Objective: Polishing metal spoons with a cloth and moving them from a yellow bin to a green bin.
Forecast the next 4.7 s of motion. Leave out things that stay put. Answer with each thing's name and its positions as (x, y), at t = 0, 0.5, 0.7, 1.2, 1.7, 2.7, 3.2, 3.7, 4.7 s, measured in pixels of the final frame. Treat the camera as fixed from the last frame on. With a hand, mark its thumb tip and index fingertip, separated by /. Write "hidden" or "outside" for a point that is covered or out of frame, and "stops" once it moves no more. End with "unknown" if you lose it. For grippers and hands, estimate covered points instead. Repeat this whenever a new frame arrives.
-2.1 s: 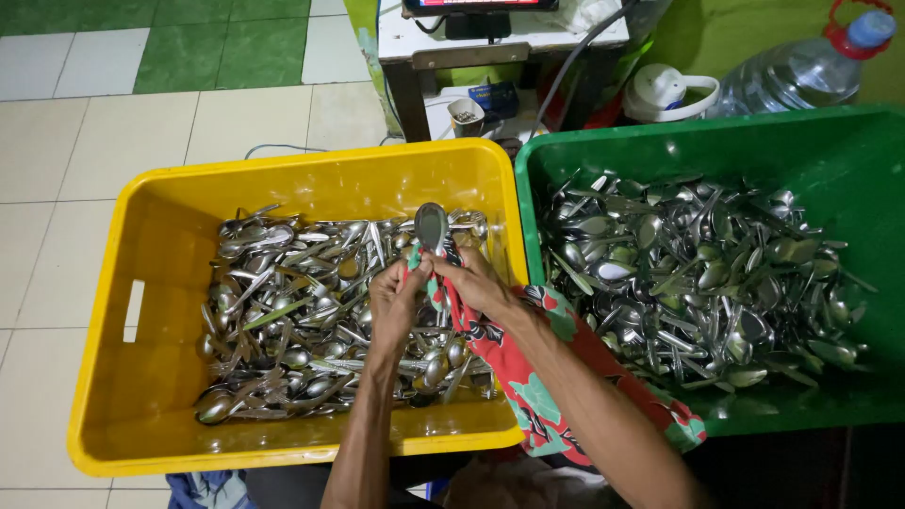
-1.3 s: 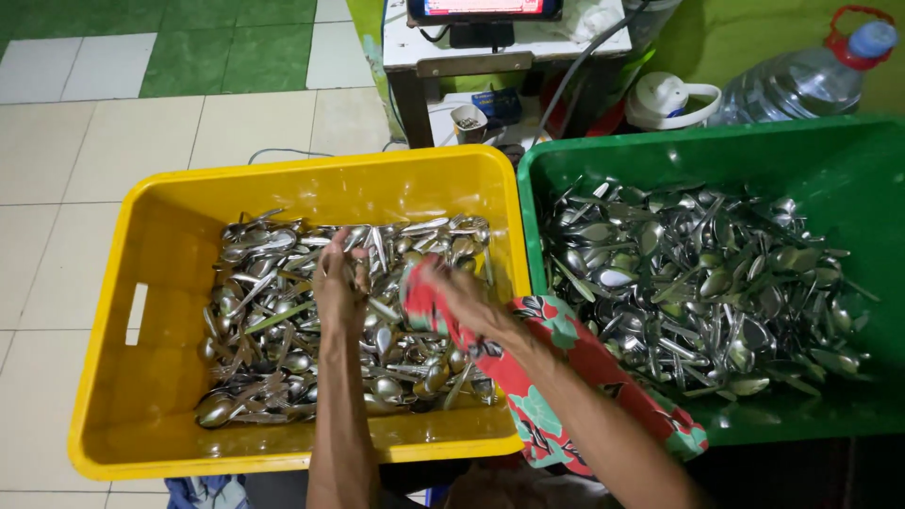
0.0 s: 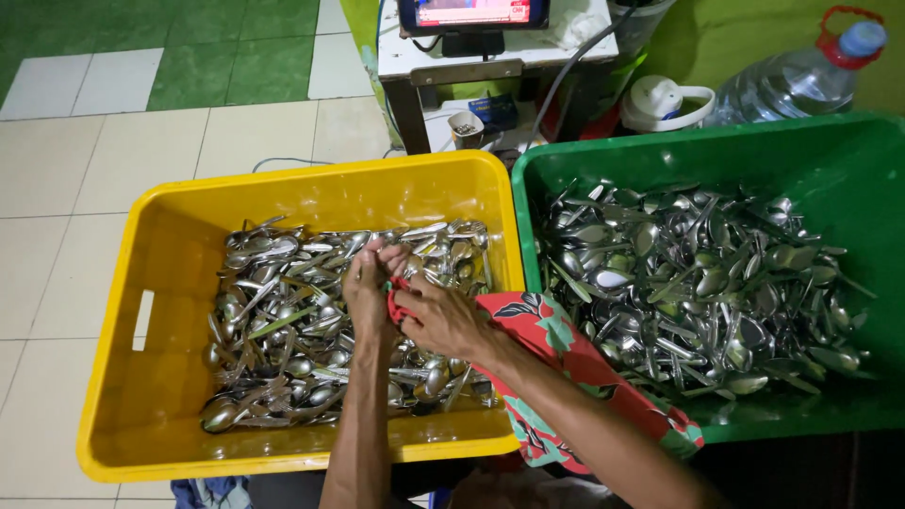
red floral cloth: (544, 356) (529, 371) (549, 361) (548, 364) (548, 362) (549, 365) (545, 368) (552, 367) (555, 363)
metal spoon: (390, 283) (392, 303) (403, 285) (388, 299) (384, 300) (377, 305) (373, 300) (402, 286) (388, 309)
left hand: (363, 256)/(378, 242) (352, 254)/(371, 242) (389, 251)/(412, 245) (354, 248)/(353, 251) (350, 261)/(354, 239) (319, 279)/(337, 276) (316, 253)/(357, 238) (388, 237)/(418, 255) (350, 269)/(367, 261)
right hand: (413, 313)/(396, 301) (429, 280)/(429, 275) (419, 292)/(410, 292) (406, 328)/(416, 315) (404, 317)/(409, 321) (396, 350)/(399, 336) (404, 333)/(403, 345) (420, 307)/(414, 294) (415, 336)/(414, 329)

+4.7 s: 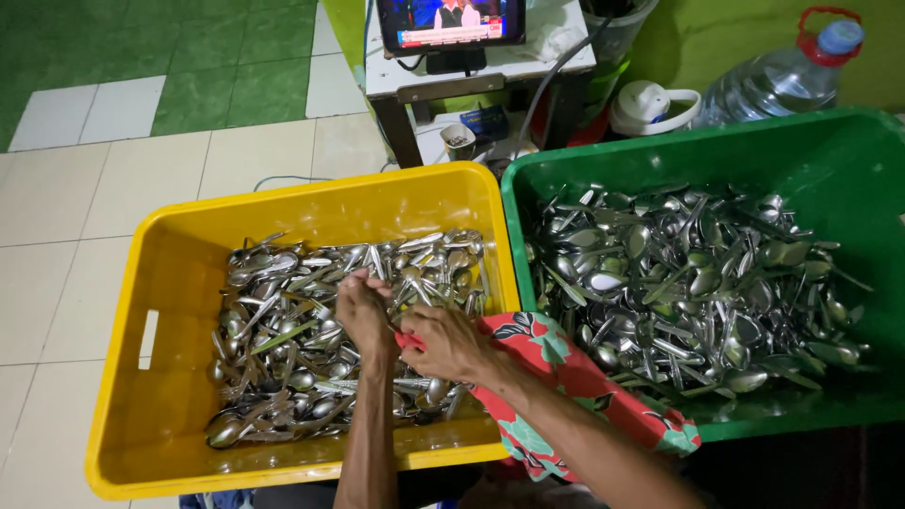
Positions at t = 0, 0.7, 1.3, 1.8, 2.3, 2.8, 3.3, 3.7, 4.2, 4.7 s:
red floral cloth: (552, 368) (549, 371) (566, 375) (563, 381) (570, 386) (557, 378) (522, 393) (506, 389) stops
metal spoon: (385, 318) (362, 325) hidden hidden hidden hidden hidden hidden hidden hidden
metal spoon: hidden hidden hidden hidden hidden (354, 295) (402, 296) (401, 267) (416, 281) (417, 277)
left hand: (347, 280)/(363, 271) (301, 281)/(321, 277) (317, 231)/(324, 217) (377, 258)/(381, 255) (376, 272)/(374, 269) (342, 315)/(343, 325) (385, 305)/(392, 317) (384, 285)/(396, 306) (410, 293)/(405, 325) (404, 289)/(407, 315)
right hand: (411, 344)/(410, 337) (407, 372)/(423, 375) (431, 393)/(447, 383) (432, 388)/(444, 377) (437, 383)/(441, 375) (427, 346)/(424, 341) (423, 304)/(423, 291) (451, 270)/(450, 251) (434, 266)/(436, 257) (440, 270)/(442, 263)

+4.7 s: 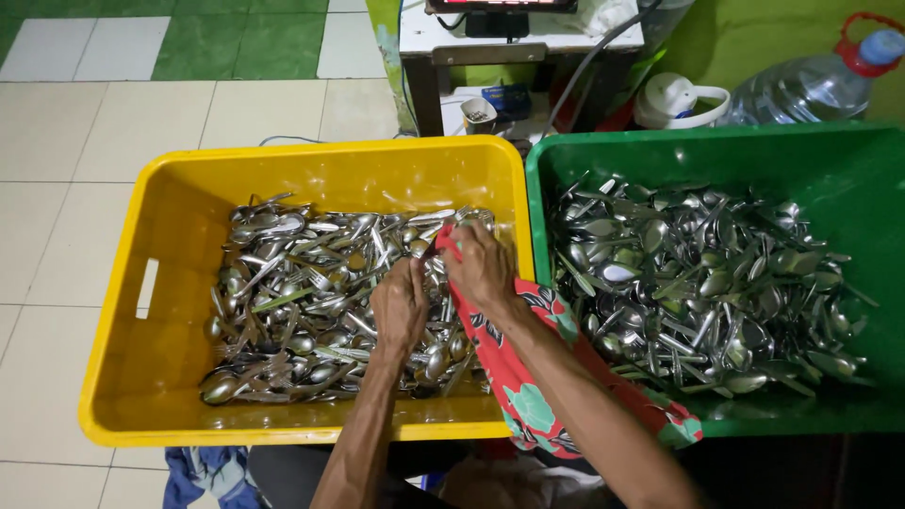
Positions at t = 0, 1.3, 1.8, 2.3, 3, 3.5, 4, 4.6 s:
metal spoon: (430, 252) (436, 238) (433, 263) (413, 230) (438, 247) (447, 249) (455, 235) (415, 260)
left hand: (416, 263)/(416, 290) (430, 270)/(434, 286) (430, 276)/(435, 293) (386, 264)/(410, 270) (411, 266)/(422, 290) (426, 272)/(436, 300) (444, 270)/(450, 306) (403, 230)/(423, 230)
right hand: (453, 247)/(456, 239) (434, 259)/(434, 249) (433, 271)/(433, 262) (489, 229)/(487, 223) (482, 227)/(481, 206) (475, 229)/(473, 193) (442, 246)/(451, 263) (421, 284)/(427, 302)

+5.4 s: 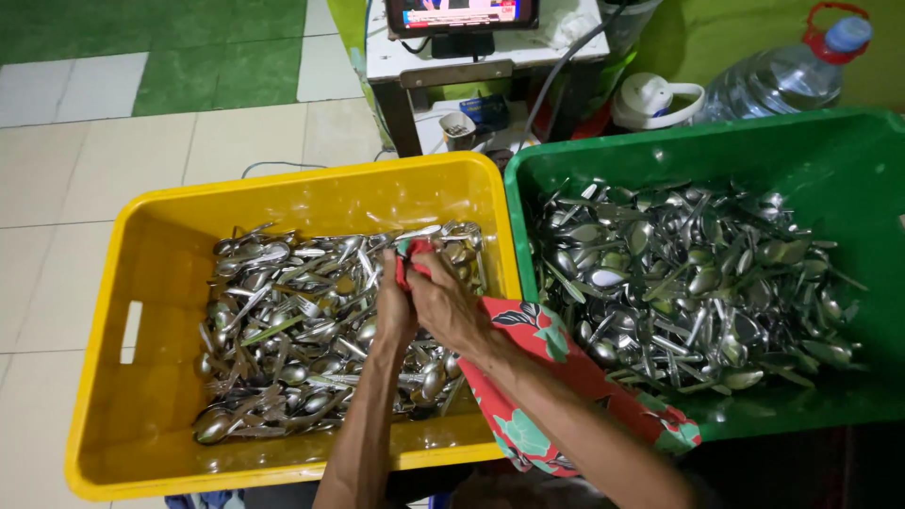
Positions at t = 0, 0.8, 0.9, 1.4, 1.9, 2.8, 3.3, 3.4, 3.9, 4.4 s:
red floral cloth: (537, 362) (548, 360) (548, 359) (514, 387) (544, 358) (505, 388) (505, 389) (505, 392) (547, 368) (540, 364)
metal spoon: (403, 276) (382, 277) (379, 278) (388, 272) (393, 272) (392, 286) (415, 275) (409, 276) (398, 270) (405, 276)
left hand: (388, 242)/(424, 248) (351, 255)/(377, 246) (344, 257)/(368, 249) (344, 263)/(354, 257) (362, 262)/(366, 266) (365, 258)/(374, 255) (408, 260)/(414, 252) (392, 255)/(393, 247) (394, 261)/(377, 240) (404, 271)/(412, 268)
right hand: (411, 284)/(405, 276) (418, 311)/(391, 295) (419, 310)/(395, 297) (418, 278)/(433, 282) (409, 291)/(422, 270) (453, 262)/(442, 284) (424, 281)/(440, 307) (417, 292)/(432, 317) (411, 315)/(434, 327) (431, 265)/(420, 261)

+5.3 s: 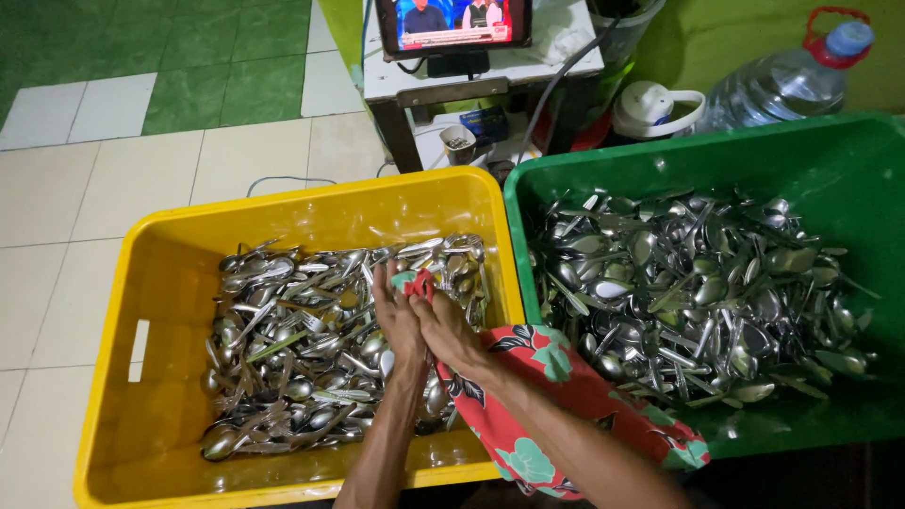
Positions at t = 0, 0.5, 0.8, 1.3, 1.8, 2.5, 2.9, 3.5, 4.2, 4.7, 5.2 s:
red floral cloth: (537, 379) (534, 380) (536, 378) (536, 377) (547, 382) (545, 386) (555, 390) (559, 395) (556, 388) (508, 410) (507, 409)
metal spoon: (407, 300) (404, 306) (393, 305) (413, 295) (372, 304) (324, 307) hidden hidden hidden hidden hidden
metal spoon: hidden hidden hidden hidden hidden hidden hidden hidden (372, 291) (362, 275) (378, 278)
left hand: (403, 291)/(375, 267) (369, 276)/(377, 251) (362, 270)/(395, 255) (406, 275)/(434, 283) (344, 283)/(363, 269) (288, 299)/(301, 284) (489, 292)/(495, 276) (378, 281)/(374, 264) (384, 318)/(380, 319) (370, 300)/(386, 315) (388, 301)/(396, 308)
right hand: (413, 302)/(416, 316) (444, 274)/(435, 303) (407, 309)/(408, 302) (417, 285)/(422, 280) (404, 356)/(400, 352) (395, 379)/(418, 389) (423, 384)/(436, 377) (417, 390)/(437, 384) (407, 373)/(423, 379) (434, 302)/(426, 292) (437, 297)/(429, 291)

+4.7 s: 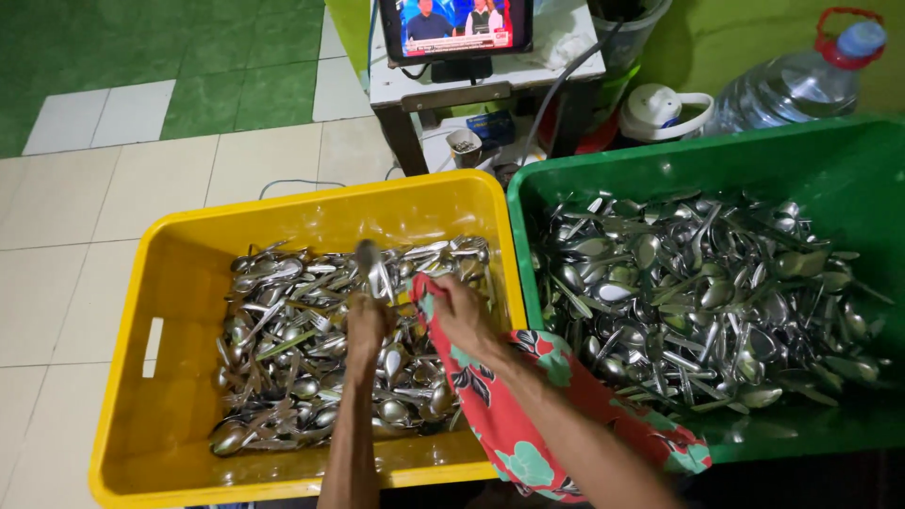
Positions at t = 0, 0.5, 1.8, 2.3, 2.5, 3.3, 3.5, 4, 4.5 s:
metal spoon: (369, 274) (385, 278) (370, 269) (371, 269) (386, 276) (411, 265) (424, 265) (430, 269) (428, 281)
left hand: (377, 300)/(393, 315) (394, 301)/(402, 308) (390, 293)/(396, 297) (388, 291)/(398, 294) (402, 299)/(410, 308) (406, 296)/(425, 304) (420, 301)/(428, 316) (426, 311)/(429, 325) (421, 305)/(433, 318)
right hand: (439, 302)/(432, 292) (443, 297)/(435, 291) (415, 314)/(429, 318) (445, 287)/(451, 285) (439, 292)/(443, 287) (450, 259)/(454, 249) (429, 288)/(429, 275) (431, 286)/(429, 275) (447, 279)/(446, 268)

